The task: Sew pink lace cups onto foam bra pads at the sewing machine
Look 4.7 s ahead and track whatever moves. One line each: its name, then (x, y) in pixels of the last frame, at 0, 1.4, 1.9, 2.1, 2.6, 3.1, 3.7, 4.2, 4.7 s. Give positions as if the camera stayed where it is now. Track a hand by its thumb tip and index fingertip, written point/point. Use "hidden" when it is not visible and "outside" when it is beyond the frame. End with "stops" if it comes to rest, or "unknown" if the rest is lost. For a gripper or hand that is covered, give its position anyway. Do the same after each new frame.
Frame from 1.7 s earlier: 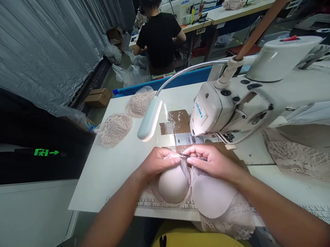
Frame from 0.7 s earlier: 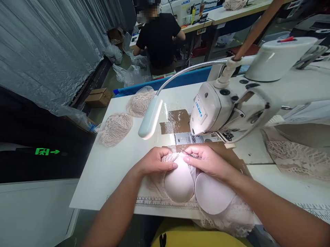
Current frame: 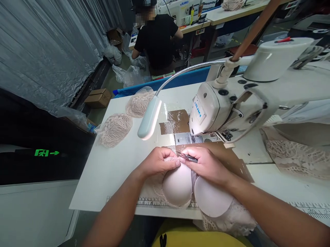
small dark thread snips: (189, 158) (183, 159) (229, 162) (246, 184) (151, 137) (226, 149) (308, 162) hidden hidden
pink lace cup with foam pad: (299, 157) (299, 157) (299, 157) (299, 157) (299, 157) (299, 157) (315, 145) hidden (119, 197)
left hand: (181, 163)/(174, 165) (182, 163)/(178, 166) (174, 165)/(170, 161) (166, 183)/(165, 177) (102, 148)/(103, 147) (124, 135)/(118, 123) (173, 175)/(173, 161) outside (140, 172)/(143, 166)
right hand: (181, 157)/(189, 164) (185, 159)/(184, 162) (216, 166)/(215, 158) (231, 183)/(244, 190) (142, 138)/(141, 139) (163, 145)/(159, 148) (309, 168)/(298, 162) outside (214, 202)/(196, 193)

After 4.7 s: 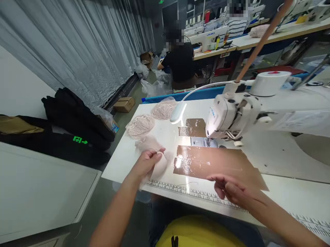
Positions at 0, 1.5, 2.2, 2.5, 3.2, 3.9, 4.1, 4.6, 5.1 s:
pink lace cup with foam pad: hidden (179, 150) (179, 150) (180, 149) (192, 185) (205, 196) (203, 202) (216, 191) (228, 181)
pink lace cup with foam pad: (154, 156) (203, 198) (182, 198) (148, 151) (141, 146) stops
left hand: (163, 153)/(164, 152) (203, 174)/(200, 173) (188, 175)/(178, 180) (154, 146)/(152, 138) (196, 166)/(196, 168) (192, 161)/(192, 167) (204, 177)/(200, 184) (205, 154)/(202, 140) (214, 245)/(221, 201)
right hand: (221, 182)/(206, 181) (229, 199)/(214, 175) (209, 176)/(206, 179) (208, 156)/(202, 154) (213, 168)/(206, 166) (232, 204)/(239, 220) (260, 204)/(226, 178) unknown

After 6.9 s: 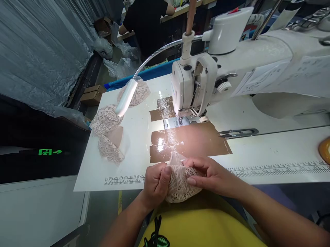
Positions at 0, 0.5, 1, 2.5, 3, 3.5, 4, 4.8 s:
pink lace cup with foam pad: (180, 181) (175, 164) (180, 176) (187, 184) (174, 174) (159, 134) (165, 137) (165, 129)
left hand: (168, 167)/(162, 182) (169, 181)/(178, 159) (162, 197)/(160, 165) (182, 183)/(178, 173) (162, 154)/(160, 158) (180, 134)/(179, 140) (182, 135)/(186, 133) (179, 126)/(182, 127)
right hand: (190, 183)/(187, 178) (189, 159)/(186, 158) (182, 174)/(183, 174) (184, 170)/(189, 176) (189, 154)/(189, 158) (197, 131)/(192, 135) (193, 136)/(186, 137) (195, 132)/(182, 129)

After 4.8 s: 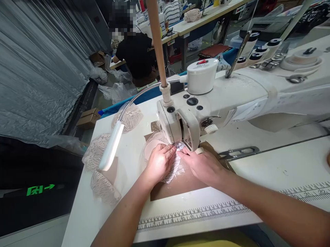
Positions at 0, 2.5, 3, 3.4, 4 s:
pink lace cup with foam pad: (162, 156) (114, 193) stops
pink lace cup with foam pad: (106, 183) (184, 188) (181, 203) (187, 221) (179, 202)
left hand: (175, 154)/(179, 153) (159, 236)/(153, 194) outside/(171, 205) outside/(172, 203) (147, 212)/(161, 209)
right hand: (193, 158)/(180, 155) outside (184, 214)/(189, 219) (190, 232)/(188, 220) (195, 197)/(195, 201)

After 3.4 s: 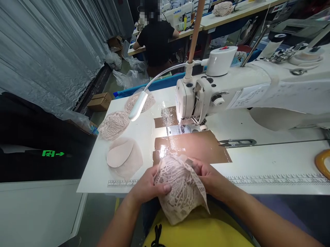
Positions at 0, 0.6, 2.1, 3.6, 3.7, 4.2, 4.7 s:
pink lace cup with foam pad: (180, 187) (176, 173) (180, 187) (163, 140) (164, 138) (167, 140) (167, 138)
left hand: (169, 187)/(173, 164) (153, 166)/(164, 168) (177, 170)/(177, 175) (185, 144)/(182, 149) (185, 142)/(184, 148) (183, 136)/(187, 135) (181, 134)/(184, 134)
right hand: (186, 178)/(185, 175) (194, 159)/(193, 164) (180, 167)/(183, 175) (192, 141)/(185, 143) (192, 142)/(186, 144) (192, 137)/(184, 134) (194, 139)/(184, 134)

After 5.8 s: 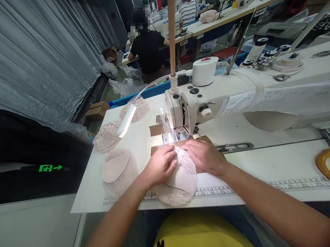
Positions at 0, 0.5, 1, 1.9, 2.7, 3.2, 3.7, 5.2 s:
pink lace cup with foam pad: (176, 177) (180, 171) (172, 163) (158, 157) (158, 155) (158, 155) (158, 154) (156, 139)
left hand: (178, 161)/(181, 154) (182, 158)/(182, 145) (170, 155)/(179, 142) (171, 154)/(172, 157) (180, 163)/(184, 158) (181, 161)/(184, 158) (179, 158)/(182, 151) (172, 146)/(179, 141)
right hand: (189, 149)/(182, 149) (191, 149)/(184, 146) (189, 147)/(184, 148) (187, 157)/(182, 159) (198, 165)/(185, 162) (197, 161)/(186, 159) (200, 162)/(186, 158) (190, 145)/(181, 143)

